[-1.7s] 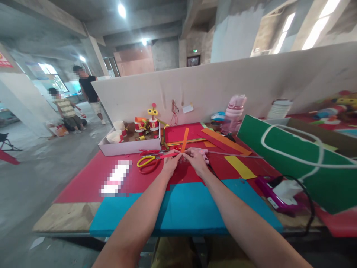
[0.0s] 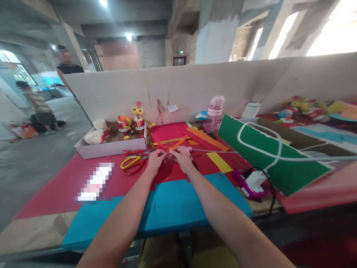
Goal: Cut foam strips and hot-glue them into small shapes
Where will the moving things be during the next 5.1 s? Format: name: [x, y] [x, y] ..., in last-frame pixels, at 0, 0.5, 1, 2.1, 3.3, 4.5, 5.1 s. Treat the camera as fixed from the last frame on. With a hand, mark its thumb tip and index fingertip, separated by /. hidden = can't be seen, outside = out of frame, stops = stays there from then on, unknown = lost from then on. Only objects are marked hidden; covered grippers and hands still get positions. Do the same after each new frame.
joined orange and red foam strips: [173, 148] [173, 150] [173, 150] [172, 152] [164, 155] [164, 152] [163, 151]

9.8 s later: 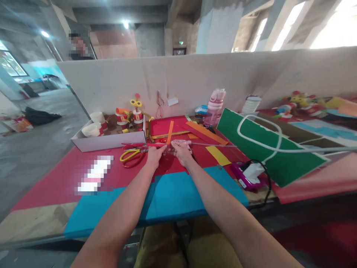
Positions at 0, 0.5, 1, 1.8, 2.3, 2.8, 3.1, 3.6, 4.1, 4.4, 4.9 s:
right hand: [169, 142]/[170, 144] [167, 145]/[168, 147] [167, 145]/[169, 148] [167, 146]/[170, 148] [166, 146]/[170, 149] [168, 145]/[172, 146] [167, 146]/[171, 146] [171, 143]/[172, 143] [186, 150]/[188, 147] [187, 144]/[189, 140] [178, 139]/[176, 139]

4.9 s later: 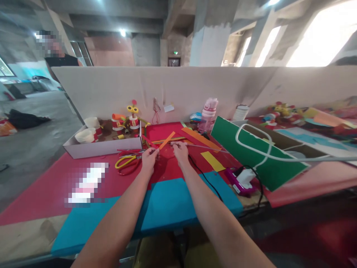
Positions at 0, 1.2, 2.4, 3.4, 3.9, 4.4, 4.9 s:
joined orange and red foam strips: [162, 146] [167, 150] [167, 154] [167, 151] [166, 150] [167, 152] [160, 156]
right hand: [174, 145]/[172, 145] [162, 153]/[164, 153] [161, 156]/[163, 156] [162, 153]/[164, 154] stops

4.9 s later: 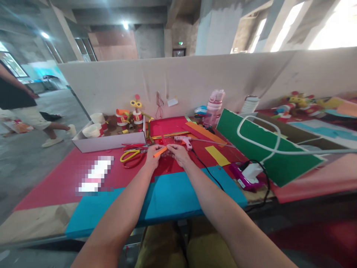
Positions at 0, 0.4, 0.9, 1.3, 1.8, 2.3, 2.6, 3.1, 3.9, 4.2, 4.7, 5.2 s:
joined orange and red foam strips: [163, 150] [165, 147] [163, 144] [164, 143] [165, 141] [165, 142] [162, 142] [164, 142] [165, 142] [165, 142] [170, 140] [167, 140]

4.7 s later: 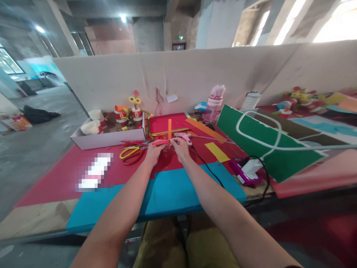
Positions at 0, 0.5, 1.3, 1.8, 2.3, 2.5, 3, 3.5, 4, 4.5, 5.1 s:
joined orange and red foam strips: [170, 137] [166, 137] [168, 139] [171, 141] [170, 140] [170, 142] [170, 140] [170, 141] [163, 144] stops
left hand: [168, 143]/[168, 142] [165, 142]/[163, 143] [166, 141]/[163, 143] [167, 143]/[165, 144] [166, 142]/[164, 144] [166, 142]/[162, 146] [167, 143]/[166, 143] stops
right hand: [170, 139]/[171, 141] [167, 139]/[168, 141] [164, 144]/[168, 144] [166, 142]/[169, 142] [165, 143]/[167, 143] [163, 145]/[166, 145] [167, 141]/[169, 142] stops

